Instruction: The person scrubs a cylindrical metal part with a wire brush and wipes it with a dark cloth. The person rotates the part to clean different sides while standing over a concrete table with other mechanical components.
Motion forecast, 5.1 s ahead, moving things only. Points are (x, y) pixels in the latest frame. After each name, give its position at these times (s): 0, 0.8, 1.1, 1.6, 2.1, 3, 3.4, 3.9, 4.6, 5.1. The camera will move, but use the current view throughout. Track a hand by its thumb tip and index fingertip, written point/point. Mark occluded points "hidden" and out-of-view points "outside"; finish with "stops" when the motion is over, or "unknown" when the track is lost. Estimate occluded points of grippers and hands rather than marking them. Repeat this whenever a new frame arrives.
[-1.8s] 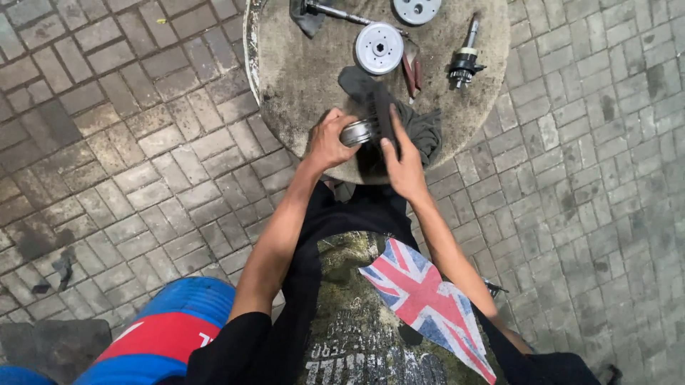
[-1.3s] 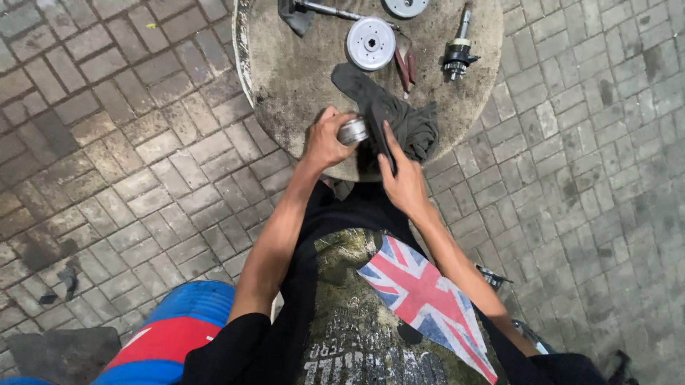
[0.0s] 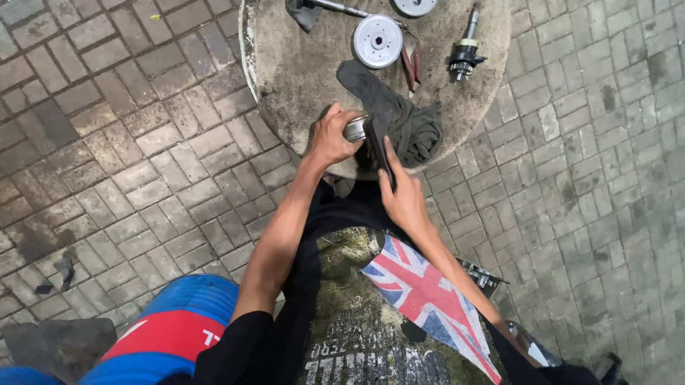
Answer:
dark wire brush: (377, 148) (376, 134) (379, 106) (378, 111) (375, 120) (373, 124) (374, 116) (377, 123) (401, 141) (398, 137)
right hand: (383, 173)/(383, 138) (378, 157)/(381, 119) (383, 130)/(384, 94) (376, 137)/(380, 96) (375, 144)/(378, 107) (374, 148)/(379, 110) (369, 137)/(375, 95) (378, 145)/(383, 108) (407, 164)/(408, 146) (407, 157)/(401, 145)

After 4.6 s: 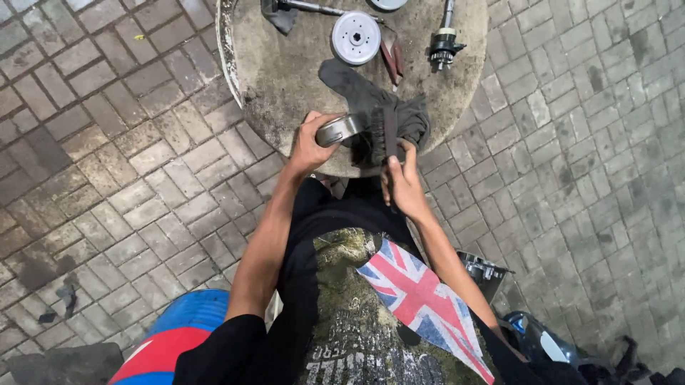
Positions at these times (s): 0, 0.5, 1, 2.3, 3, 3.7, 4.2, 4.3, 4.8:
dark wire brush: (386, 137) (383, 133) (342, 119) (360, 142) (350, 102) (368, 144) (361, 144) (359, 125) (371, 135)
left hand: (341, 143)/(343, 116) (340, 145)/(342, 118) (340, 140)/(339, 125) (349, 143)/(347, 126) (348, 141)/(343, 130) (352, 140)/(350, 121) (348, 142)/(345, 123) (350, 143)/(345, 129) (348, 135)/(346, 115)
right hand: (395, 159)/(394, 141) (394, 151)/(387, 140) (350, 143)/(344, 107) (368, 166)/(364, 129) (355, 132)/(352, 91) (372, 167)/(373, 133) (365, 167)/(367, 132) (359, 146)/(361, 109) (378, 152)/(386, 124)

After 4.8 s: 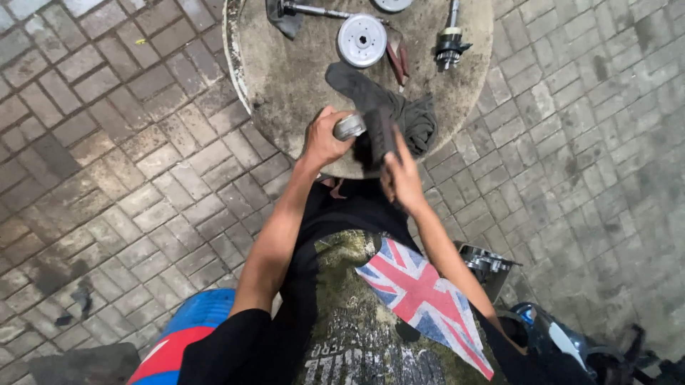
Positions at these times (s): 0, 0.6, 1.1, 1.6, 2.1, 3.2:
dark wire brush: (381, 137) (376, 137) (376, 136) (375, 147) (396, 118) (373, 113)
right hand: (389, 154)/(396, 125) (386, 153)/(384, 125) (385, 150)/(384, 123) (387, 160)/(385, 131) (407, 134)/(411, 105) (379, 135)/(377, 101)

